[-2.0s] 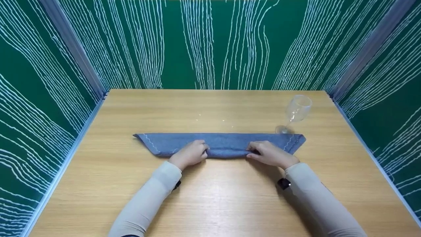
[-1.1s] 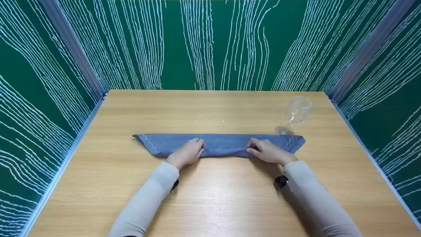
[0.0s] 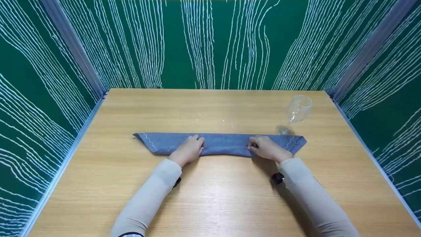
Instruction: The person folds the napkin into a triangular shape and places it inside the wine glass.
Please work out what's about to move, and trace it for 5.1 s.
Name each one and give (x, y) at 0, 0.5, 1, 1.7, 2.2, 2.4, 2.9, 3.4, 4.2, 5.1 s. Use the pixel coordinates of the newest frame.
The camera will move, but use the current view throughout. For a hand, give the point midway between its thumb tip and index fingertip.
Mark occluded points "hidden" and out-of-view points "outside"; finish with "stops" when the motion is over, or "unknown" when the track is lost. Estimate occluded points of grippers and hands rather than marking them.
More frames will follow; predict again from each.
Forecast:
left hand: (212, 146) (212, 152) (212, 153) (211, 162) (209, 158) (211, 156) (211, 151) (212, 150) (212, 149) (210, 146)
right hand: (256, 147) (258, 154) (258, 155) (259, 155) (259, 155) (258, 155) (258, 155) (257, 154) (255, 157) (258, 149)

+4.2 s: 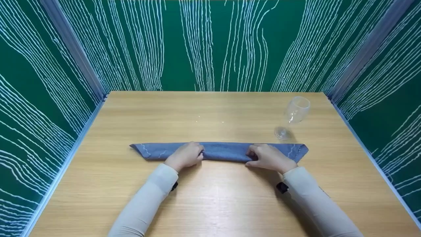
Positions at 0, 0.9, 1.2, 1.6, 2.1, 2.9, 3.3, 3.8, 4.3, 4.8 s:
left hand: (212, 151) (210, 147) (209, 147) (209, 146) (210, 145) (210, 154) (209, 151) (208, 145) stops
right hand: (254, 158) (257, 150) (255, 148) (255, 148) (257, 147) (256, 149) (257, 152) (257, 151) (257, 149) (257, 146)

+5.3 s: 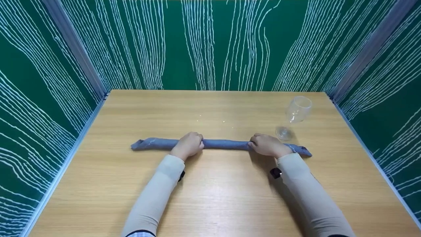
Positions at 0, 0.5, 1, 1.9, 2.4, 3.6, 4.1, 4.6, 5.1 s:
left hand: (210, 141) (210, 141) (211, 139) (224, 140) (225, 141) (227, 142) (223, 142) (222, 144) (222, 146)
right hand: (258, 143) (258, 142) (257, 140) (257, 142) (257, 142) (245, 143) (245, 144) (246, 146) (242, 147)

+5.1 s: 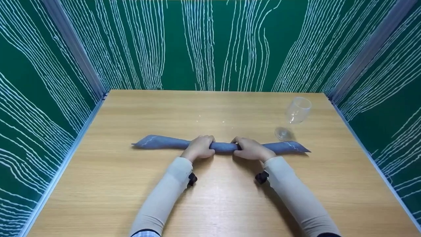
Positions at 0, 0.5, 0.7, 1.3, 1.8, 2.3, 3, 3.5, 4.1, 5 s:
blue cloth napkin: (224, 147) (225, 145) (225, 143) (227, 128) (229, 117) (233, 116) (229, 128) stops
left hand: (222, 147) (228, 145) (227, 145) (230, 130) (233, 118) (234, 109) (236, 103) (235, 105) (243, 123) (242, 123)
right hand: (242, 147) (240, 145) (240, 144) (242, 130) (245, 121) (245, 114) (241, 109) (240, 108) (241, 109) (240, 114)

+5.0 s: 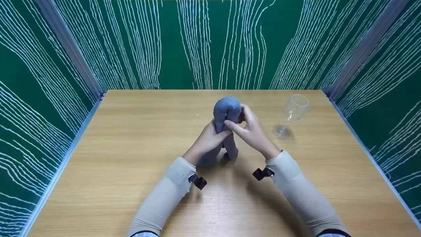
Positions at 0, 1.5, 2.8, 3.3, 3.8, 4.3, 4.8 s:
blue cloth napkin: (224, 128) (184, 128) (171, 128) stops
clear wine glass: (293, 114) (293, 114) (291, 116) (278, 118) (260, 120) (240, 126) (229, 128)
left hand: (239, 122) (197, 118) (187, 121) stops
right hand: (237, 113) (293, 129) (293, 122) (282, 122) (263, 125) (245, 130) (235, 134)

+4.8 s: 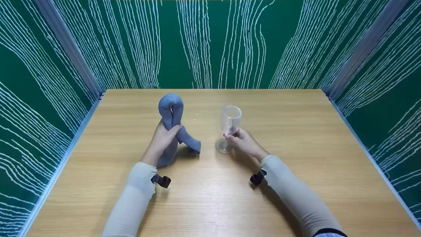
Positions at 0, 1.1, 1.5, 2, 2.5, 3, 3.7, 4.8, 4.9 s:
blue cloth napkin: (172, 128) (173, 128) (173, 128) (180, 125) (193, 127) (200, 135) (201, 135) (201, 123) (200, 123)
left hand: (188, 121) (188, 121) (189, 120) (194, 117) (204, 125) (213, 135) (219, 130) (236, 133) (236, 132)
right hand: (235, 134) (242, 133) (253, 119) (253, 113) (237, 118) (225, 131) (232, 129) (240, 116) (241, 115)

